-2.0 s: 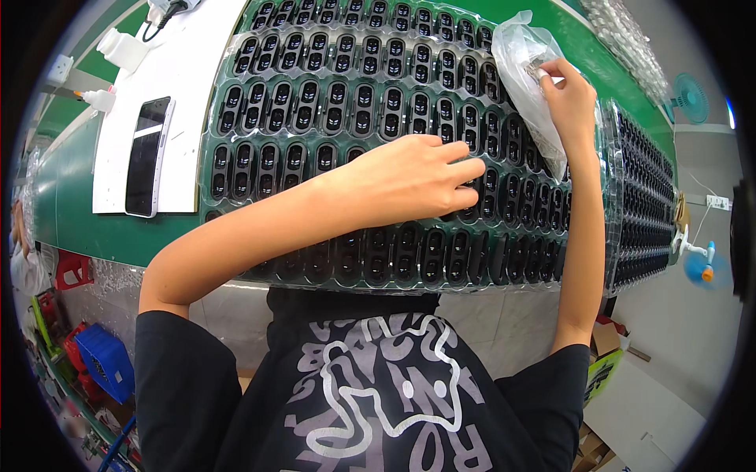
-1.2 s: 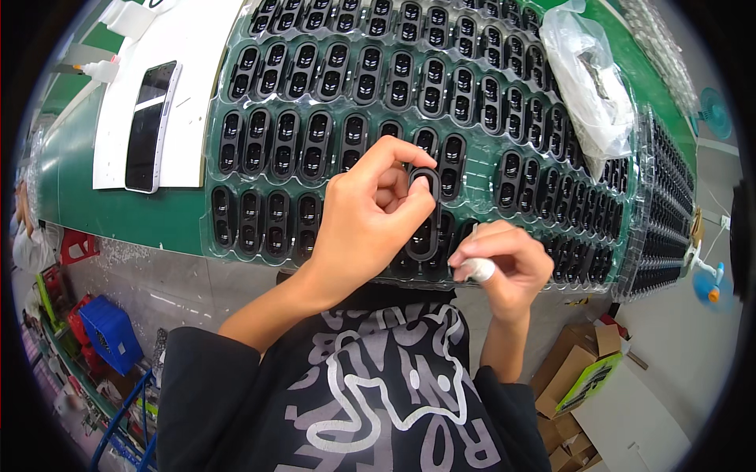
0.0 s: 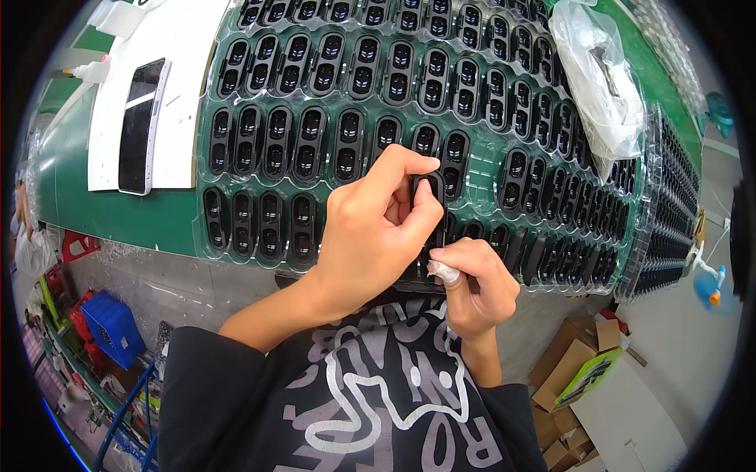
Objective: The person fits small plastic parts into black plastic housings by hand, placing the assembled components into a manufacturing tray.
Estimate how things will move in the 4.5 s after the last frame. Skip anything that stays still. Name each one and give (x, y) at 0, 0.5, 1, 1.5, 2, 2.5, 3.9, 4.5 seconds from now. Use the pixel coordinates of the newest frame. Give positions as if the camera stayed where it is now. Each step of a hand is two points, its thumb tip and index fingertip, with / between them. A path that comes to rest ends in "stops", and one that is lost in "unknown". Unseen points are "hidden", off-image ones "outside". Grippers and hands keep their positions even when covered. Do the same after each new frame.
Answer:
right hand: (433, 260)/(439, 250) (436, 260)/(441, 252) (438, 261)/(443, 254) (436, 261)/(439, 255) (433, 259)/(437, 252) (428, 262)/(447, 218) (437, 268)/(440, 254) (436, 262)/(442, 252)

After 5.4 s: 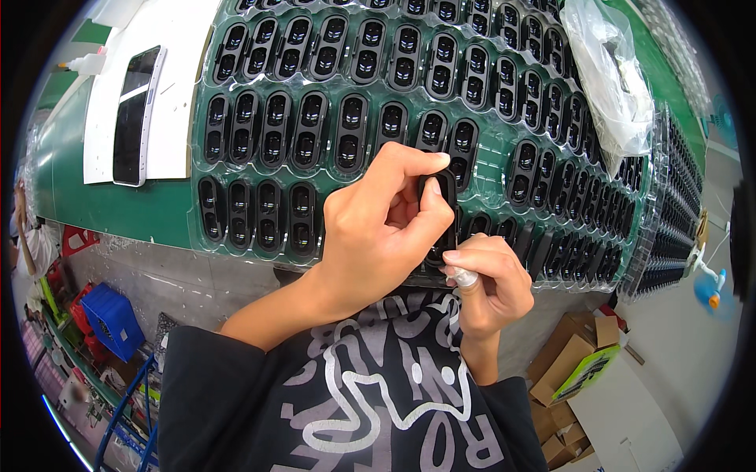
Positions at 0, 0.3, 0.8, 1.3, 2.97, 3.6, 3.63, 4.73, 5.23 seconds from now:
black oval plastic housing: (439, 216) (438, 214) (436, 213) (445, 225) hidden (493, 162) stops
black oval plastic housing: (522, 172) (522, 172) (522, 172) (522, 172) (544, 185) (485, 225) (481, 227) (447, 220) (443, 215)
left hand: (430, 187)/(434, 162) (426, 189)/(431, 162) (426, 187)/(431, 159) (441, 207)/(449, 181) (513, 179)/(522, 175) (482, 229)/(501, 211) (479, 229)/(497, 206) (437, 191)/(455, 173) (438, 189)/(448, 168)

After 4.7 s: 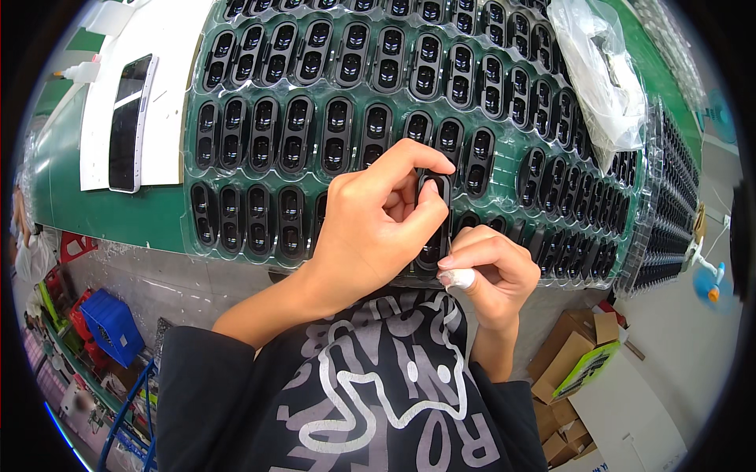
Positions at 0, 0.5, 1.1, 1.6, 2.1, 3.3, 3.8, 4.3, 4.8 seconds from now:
black oval plastic housing: (433, 219) (429, 215) (437, 230) (491, 173) hidden (506, 169) stops
black oval plastic housing: (530, 178) (530, 178) (530, 178) (530, 178) (530, 178) (503, 212) (476, 264) (473, 261) (443, 203)
thin metal pin: hidden hidden hidden hidden hidden hidden (510, 205) (508, 209) (494, 234)
left hand: (423, 191)/(441, 173) (423, 188)/(433, 167) (435, 206)/(445, 185) (493, 157)/(499, 140) (520, 158)/(524, 146) (480, 215)/(508, 204) (457, 260)/(484, 247) (456, 264)/(483, 245) (447, 190)/(431, 170)
right hand: (440, 273)/(444, 261) (432, 260)/(442, 248) (435, 252)/(460, 219) (628, 104)/(625, 78) (579, 42)/(575, 36) (627, 100)/(634, 106) (499, 226)/(521, 226) (496, 229)/(518, 225) (472, 257)/(485, 241)

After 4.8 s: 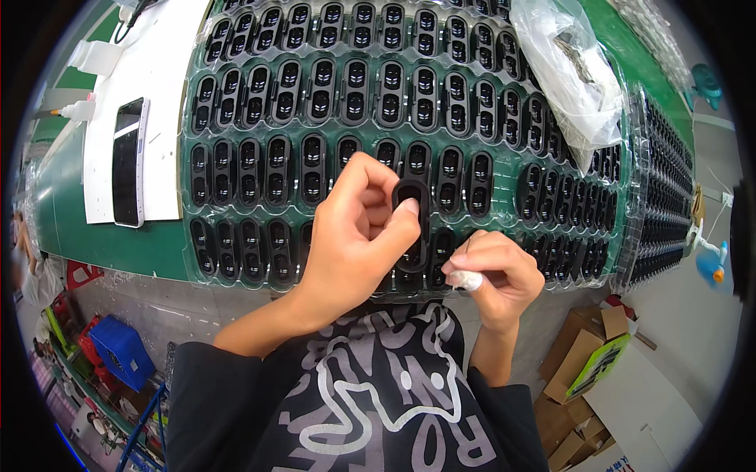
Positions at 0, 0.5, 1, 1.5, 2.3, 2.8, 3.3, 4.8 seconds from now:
black oval plastic housing: (410, 225) (418, 230) (416, 228) (424, 239) (472, 207) hidden hidden (506, 188)
black oval plastic housing: (530, 192) (530, 192) (530, 192) (530, 192) (530, 192) (530, 192) (530, 192) (431, 228)
thin metal pin: (465, 249) (435, 260) hidden hidden hidden hidden hidden hidden
left hand: (415, 212)/(397, 196) (420, 216)/(412, 185) (414, 216)/(404, 188) (420, 225)/(418, 199) (475, 189)/(467, 166) (519, 163)/(520, 148) (526, 196)/(535, 192) (436, 220)/(437, 170)
right hand: (447, 271)/(455, 257) (430, 286)/(430, 276) (419, 277)/(425, 266) (420, 275)/(444, 231) (579, 101)/(577, 82) (557, 40)/(559, 42) (581, 51)/(581, 45) (457, 273)/(464, 255)

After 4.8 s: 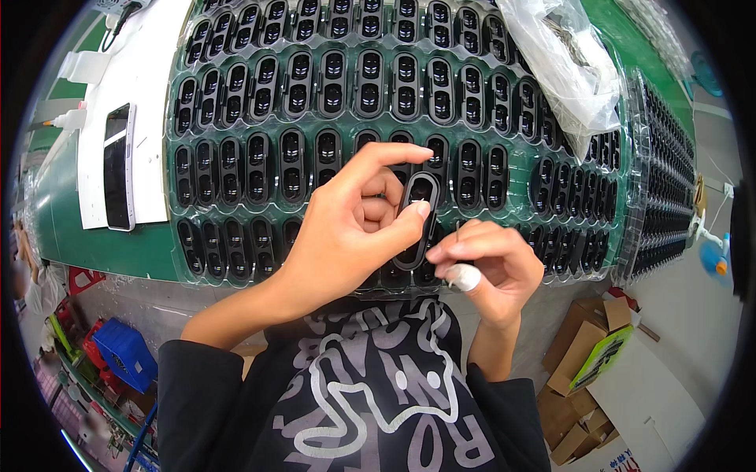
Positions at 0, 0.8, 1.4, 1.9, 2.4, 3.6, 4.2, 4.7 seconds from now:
black oval plastic housing: (416, 221) (421, 218) (420, 215) (421, 222) (427, 235) (527, 191) (524, 186) (522, 181)
black oval plastic housing: (542, 186) (542, 186) (542, 186) (542, 186) (542, 186) (542, 186) (511, 203) (468, 225)
left hand: (421, 212)/(421, 159) (425, 206)/(430, 163) (423, 210)/(423, 161) (419, 218)/(428, 164) (423, 234)/(428, 191) (536, 161)/(534, 150) (551, 194)/(551, 188) (457, 241)/(455, 214)
right hand: (444, 268)/(451, 249) (429, 277)/(433, 263) (423, 265)/(430, 248) (415, 282)/(444, 202) (431, 260)/(448, 224) (559, 27)/(557, 32) (568, 31)/(567, 20) (615, 67)/(614, 55)

